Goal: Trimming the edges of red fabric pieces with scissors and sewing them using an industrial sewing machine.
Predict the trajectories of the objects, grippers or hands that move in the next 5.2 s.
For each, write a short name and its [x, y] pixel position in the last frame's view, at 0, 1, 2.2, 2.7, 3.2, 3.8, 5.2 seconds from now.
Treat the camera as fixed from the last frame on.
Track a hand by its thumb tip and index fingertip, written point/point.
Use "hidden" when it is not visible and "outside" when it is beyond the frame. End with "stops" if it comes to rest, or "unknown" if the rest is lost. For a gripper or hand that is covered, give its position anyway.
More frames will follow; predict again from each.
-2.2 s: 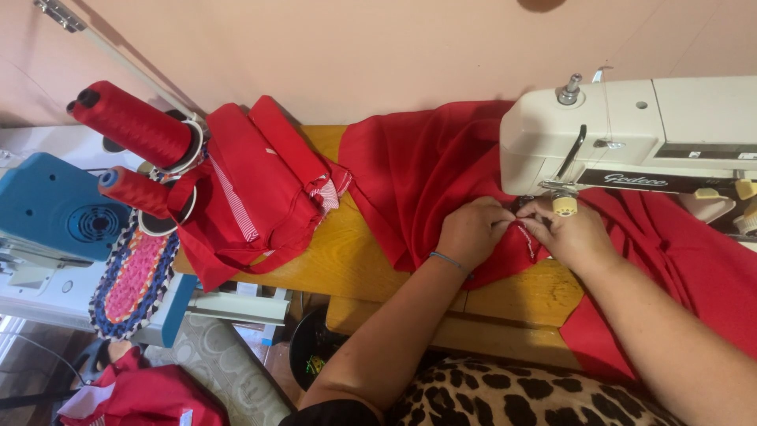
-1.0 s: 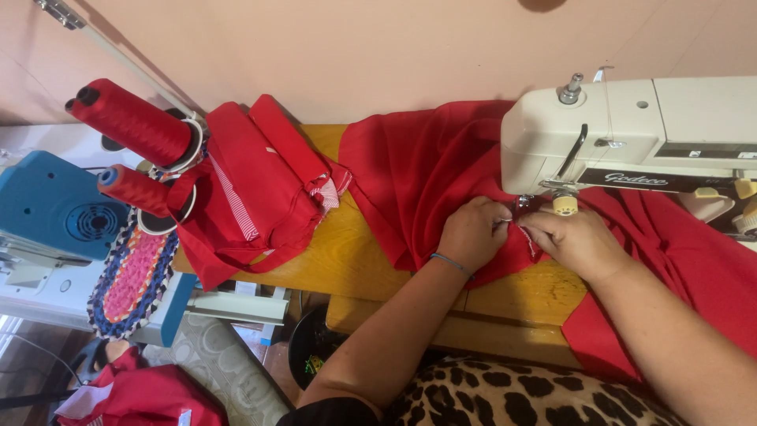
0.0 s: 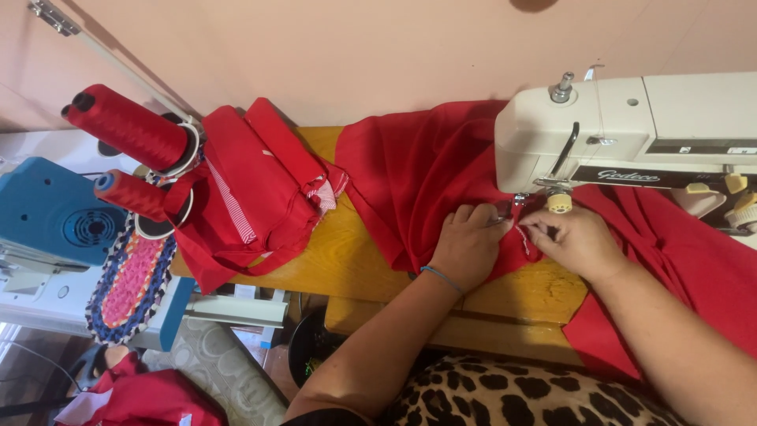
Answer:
left hand: [497, 235]/[505, 227] [500, 231]/[508, 226] [521, 248]/[509, 224] [517, 251]/[504, 228] stops

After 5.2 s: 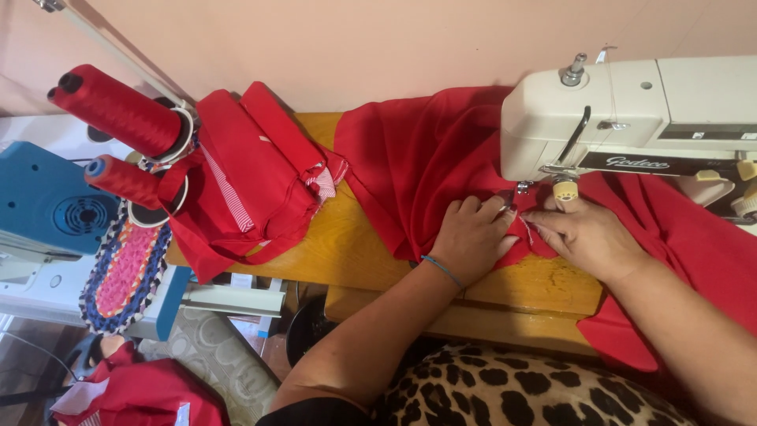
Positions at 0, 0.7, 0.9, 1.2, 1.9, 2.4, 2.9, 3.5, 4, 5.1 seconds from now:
left hand: [516, 241]/[511, 213] [511, 241]/[507, 217] [510, 242]/[501, 224] [512, 241]/[504, 220] [507, 242]/[505, 215] [495, 227]/[507, 210] [505, 252]/[517, 216] [507, 249]/[521, 228] [504, 254]/[521, 232] [510, 254]/[521, 231]
right hand: [539, 229]/[527, 219] [540, 233]/[521, 217] [541, 230]/[520, 215] [546, 225]/[532, 211] [546, 239]/[520, 216] [548, 240]/[521, 215] [541, 239]/[523, 216] [549, 240]/[551, 202] [571, 248]/[568, 204] [548, 256]/[538, 222]

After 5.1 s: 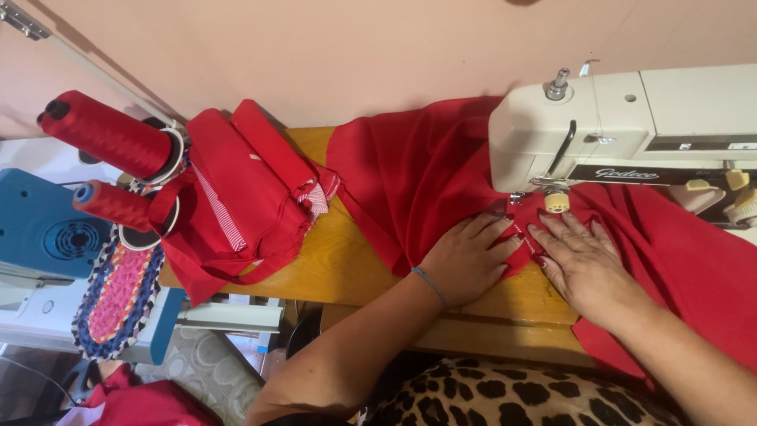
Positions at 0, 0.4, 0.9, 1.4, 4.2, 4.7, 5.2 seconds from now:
large red fabric garment: [483, 192] [483, 191] [482, 191] [482, 191] [472, 183] [483, 186] [494, 224]
left hand: [506, 265]/[516, 241] [514, 262]/[522, 237] [517, 260]/[522, 230] [519, 256]/[525, 227] [515, 252]/[523, 216] [478, 212]/[473, 219] [436, 209]/[428, 213]
right hand: [544, 265]/[533, 231] [548, 258]/[536, 224] [554, 251]/[541, 216] [554, 246]/[541, 213] unknown

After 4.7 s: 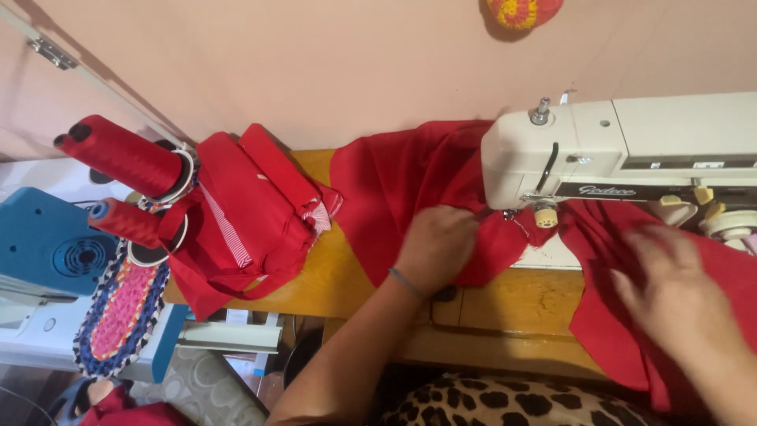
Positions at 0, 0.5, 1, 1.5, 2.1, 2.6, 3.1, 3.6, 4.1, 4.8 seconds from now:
large red fabric garment: [475, 201] [488, 238] [467, 230] [458, 244] [445, 281] [498, 303] [509, 298] [505, 294] [500, 290] [499, 288]
left hand: [471, 226]/[467, 232] [432, 224]/[425, 229] [499, 303]/[488, 310] [422, 262]/[410, 253] [399, 300]/[376, 283] [401, 316]/[385, 312] [470, 306]/[494, 264] [452, 238]/[454, 209] [435, 199]/[432, 193] [466, 204]/[461, 202]
right hand: [614, 281]/[630, 240] [604, 232]/[595, 226] [532, 124]/[526, 129] [541, 164]/[537, 172] [543, 328]/[542, 322] [635, 287]/[615, 263] [553, 206]/[557, 216] [551, 235]/[561, 209] [553, 237]/[546, 222] [532, 228]/[533, 224]

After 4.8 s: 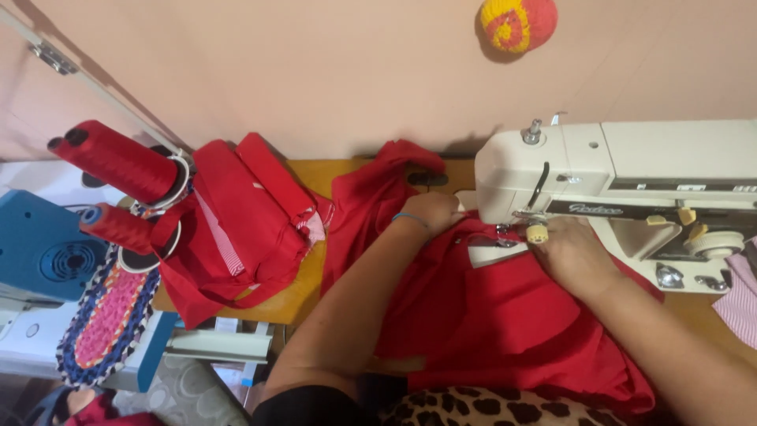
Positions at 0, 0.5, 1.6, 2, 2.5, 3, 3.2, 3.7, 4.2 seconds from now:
left hand: [459, 213]/[454, 211] [465, 216]/[463, 213] [469, 255]/[491, 240] [468, 256]/[488, 241] [467, 253]/[493, 239] [465, 254]/[492, 238] stops
right hand: [523, 237]/[524, 234] [537, 243]/[536, 241] [512, 241]/[511, 234] [512, 214]/[517, 203] [515, 263]/[510, 237] [514, 264]/[511, 236] [519, 263]/[517, 235] stops

